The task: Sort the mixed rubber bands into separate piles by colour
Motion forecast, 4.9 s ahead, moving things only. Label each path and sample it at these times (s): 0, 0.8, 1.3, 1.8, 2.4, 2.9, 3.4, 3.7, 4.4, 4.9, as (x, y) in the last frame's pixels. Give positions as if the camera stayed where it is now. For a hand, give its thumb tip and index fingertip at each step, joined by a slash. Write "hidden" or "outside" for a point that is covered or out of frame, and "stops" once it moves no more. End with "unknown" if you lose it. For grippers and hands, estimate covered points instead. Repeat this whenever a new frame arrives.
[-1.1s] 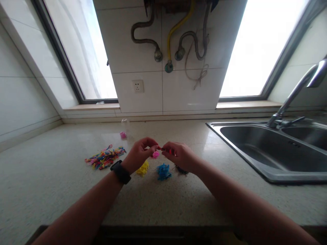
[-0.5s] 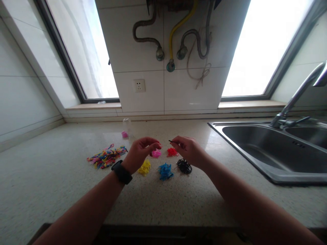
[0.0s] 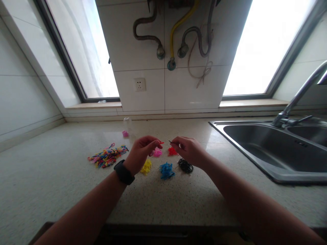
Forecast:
red rubber band: (161, 142) (175, 145) hidden hidden hidden hidden hidden hidden hidden hidden
black rubber band: (171, 142) (179, 135) (181, 134) (183, 134) (183, 133) (182, 135) (185, 135) (186, 134) (188, 135) (185, 145)
left hand: (159, 142)/(160, 144) (169, 154)/(176, 148) (170, 155)/(178, 149) (169, 154)/(176, 148) (150, 141)/(153, 138) (146, 139)/(148, 138) (145, 139)/(148, 139) stops
right hand: (173, 145)/(172, 146) (180, 139)/(179, 141) (183, 137)/(182, 139) (183, 137)/(182, 139) (185, 137)/(181, 139) (186, 137)/(180, 141) (188, 137)/(184, 144) (190, 135)/(185, 143) (192, 136)/(188, 145) (188, 150)/(188, 155)

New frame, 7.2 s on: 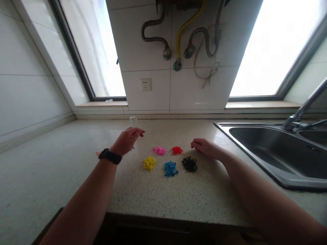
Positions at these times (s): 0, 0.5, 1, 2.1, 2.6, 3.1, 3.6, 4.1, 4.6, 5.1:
blue rubber band: hidden hidden hidden hidden (127, 131) (159, 140) (166, 145) (168, 147) (170, 150) (171, 161)
left hand: (141, 131)/(145, 133) (118, 128)/(121, 130) (116, 141)/(117, 141) (114, 141)/(114, 142) (125, 132)/(126, 133) (156, 142)/(155, 141) (163, 148)/(162, 148) (164, 150)/(163, 149) (166, 150)/(165, 151) (170, 159)/(169, 161)

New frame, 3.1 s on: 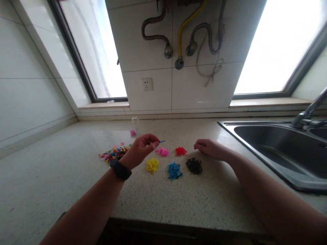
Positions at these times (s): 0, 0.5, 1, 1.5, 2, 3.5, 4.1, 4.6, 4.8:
blue rubber band: (162, 142) (170, 147) (171, 149) (174, 152) (176, 163) hidden hidden hidden hidden
left hand: (159, 143)/(158, 143) (167, 150)/(165, 150) (168, 152)/(166, 151) (170, 152)/(169, 153) (175, 161)/(173, 163) (125, 125)/(132, 132) (120, 124)/(130, 132) stops
right hand: (194, 146)/(197, 151) (194, 147)/(196, 151) (194, 148)/(195, 152) (194, 148)/(196, 153) (194, 148)/(196, 153) (172, 142)/(173, 144) (136, 148)/(136, 148) (133, 149)/(134, 148) (133, 149)/(134, 148)

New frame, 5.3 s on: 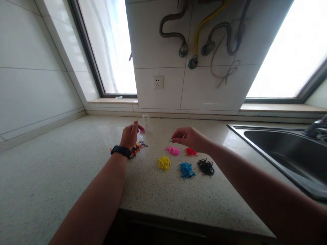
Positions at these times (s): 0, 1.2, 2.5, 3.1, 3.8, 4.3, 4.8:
blue rubber band: (171, 140) (200, 146) (199, 144) (198, 145) (195, 148) (192, 157) (190, 165)
right hand: (172, 141)/(172, 142) (202, 145)/(200, 143) (202, 147)/(202, 145) (202, 148)/(201, 147) (200, 151)/(200, 150) (196, 160)/(194, 158) (195, 165)/(191, 165)

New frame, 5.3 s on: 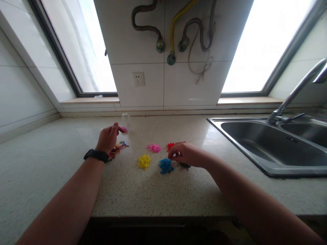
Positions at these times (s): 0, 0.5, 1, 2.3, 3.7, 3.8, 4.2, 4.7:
yellow rubber band: hidden hidden hidden hidden (145, 145) (145, 146) (142, 150) (139, 160)
left hand: (117, 124)/(124, 131) (116, 124)/(123, 131) (122, 131)/(123, 135) (120, 141)/(120, 142) (142, 147)/(141, 145) (142, 148)/(140, 146) (140, 153)/(138, 149) (137, 162)/(140, 159)
right hand: (173, 159)/(169, 160) (172, 156)/(170, 157) (173, 153)/(171, 154) (174, 152)/(172, 153) stops

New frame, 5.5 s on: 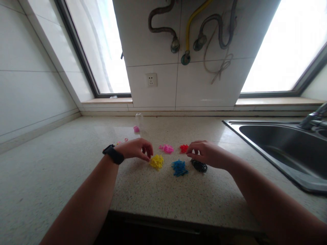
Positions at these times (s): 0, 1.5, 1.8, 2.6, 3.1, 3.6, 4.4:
black rubber band: hidden hidden hidden hidden (148, 143) (186, 134) (202, 135)
left hand: (150, 162)/(153, 157) (136, 124)/(139, 133) (134, 123)/(138, 133) (130, 121)/(136, 132) (132, 122)/(137, 133) (135, 124)/(138, 134) (136, 126)/(139, 135)
right hand: (189, 155)/(188, 156) (182, 145)/(178, 145) (167, 145)/(157, 145) unknown

